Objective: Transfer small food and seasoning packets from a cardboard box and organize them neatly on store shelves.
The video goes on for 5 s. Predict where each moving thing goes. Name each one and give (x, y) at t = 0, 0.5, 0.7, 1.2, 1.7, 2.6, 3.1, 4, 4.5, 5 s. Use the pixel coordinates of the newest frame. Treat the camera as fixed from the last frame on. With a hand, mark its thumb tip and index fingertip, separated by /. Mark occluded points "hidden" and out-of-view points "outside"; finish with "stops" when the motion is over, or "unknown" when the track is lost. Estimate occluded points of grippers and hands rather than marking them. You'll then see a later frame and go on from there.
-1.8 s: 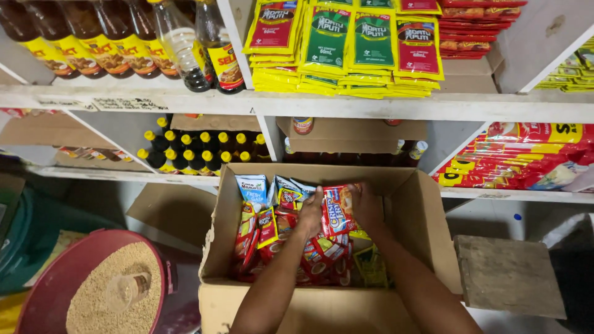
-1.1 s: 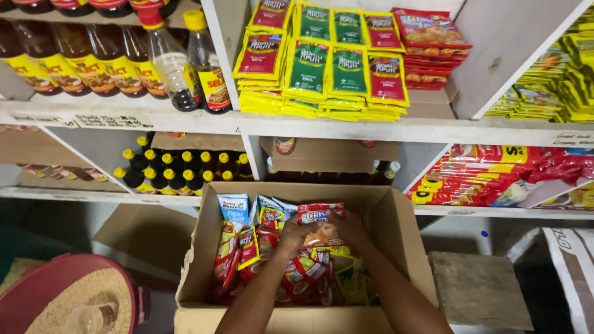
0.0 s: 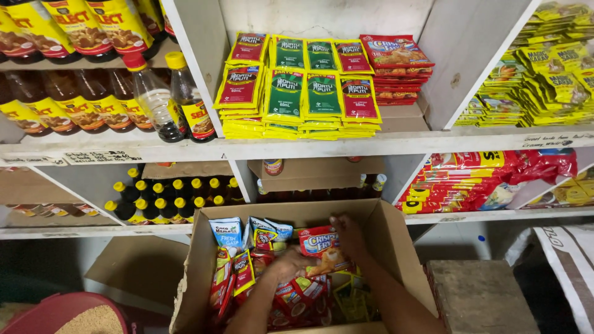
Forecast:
red Crispy Fry packet: (324, 250) (320, 239) (319, 233) (315, 233) (317, 234) (315, 241) (331, 229) (407, 61) (398, 43) (394, 43)
left hand: (318, 260)/(321, 253) (321, 257)/(320, 250) (319, 253)/(318, 244) (308, 237)/(307, 232) (313, 247)/(312, 240) (300, 248)/(301, 246) (314, 239)/(312, 232) (374, 86)/(375, 78) (374, 47)/(377, 47) (378, 57)/(376, 51)
right hand: (331, 218)/(335, 223) (333, 218)/(335, 223) (329, 224)/(332, 227) (324, 237)/(321, 231) (326, 240)/(323, 235) (335, 238)/(333, 241) (354, 235)/(355, 223) (440, 76)/(438, 69) (426, 49)/(421, 44) (414, 62)/(411, 53)

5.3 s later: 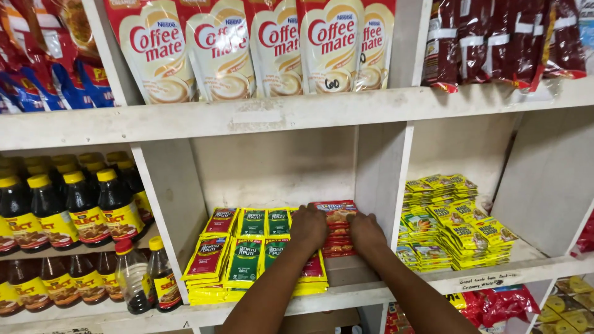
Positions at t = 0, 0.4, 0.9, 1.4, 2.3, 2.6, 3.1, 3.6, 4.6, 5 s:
left hand: (323, 223)/(320, 219) (336, 242)/(331, 213) (341, 252)/(331, 211) (332, 245)/(328, 225) outside outside outside outside outside outside
right hand: (355, 227)/(351, 222) (338, 222)/(338, 209) (339, 221)/(339, 209) (355, 234)/(350, 236) outside outside outside outside outside outside

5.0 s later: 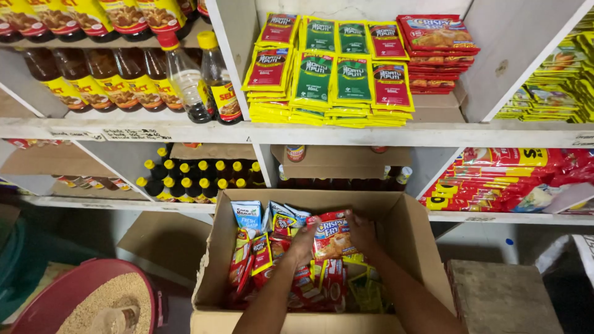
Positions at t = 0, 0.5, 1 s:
red Crispy Fry packet: (333, 235) (329, 223) (331, 227)
left hand: (319, 222)/(311, 225) (330, 240)/(331, 233) (331, 240)/(331, 232)
right hand: (347, 212)/(345, 216) (338, 221)/(337, 222) (340, 224)/(339, 223)

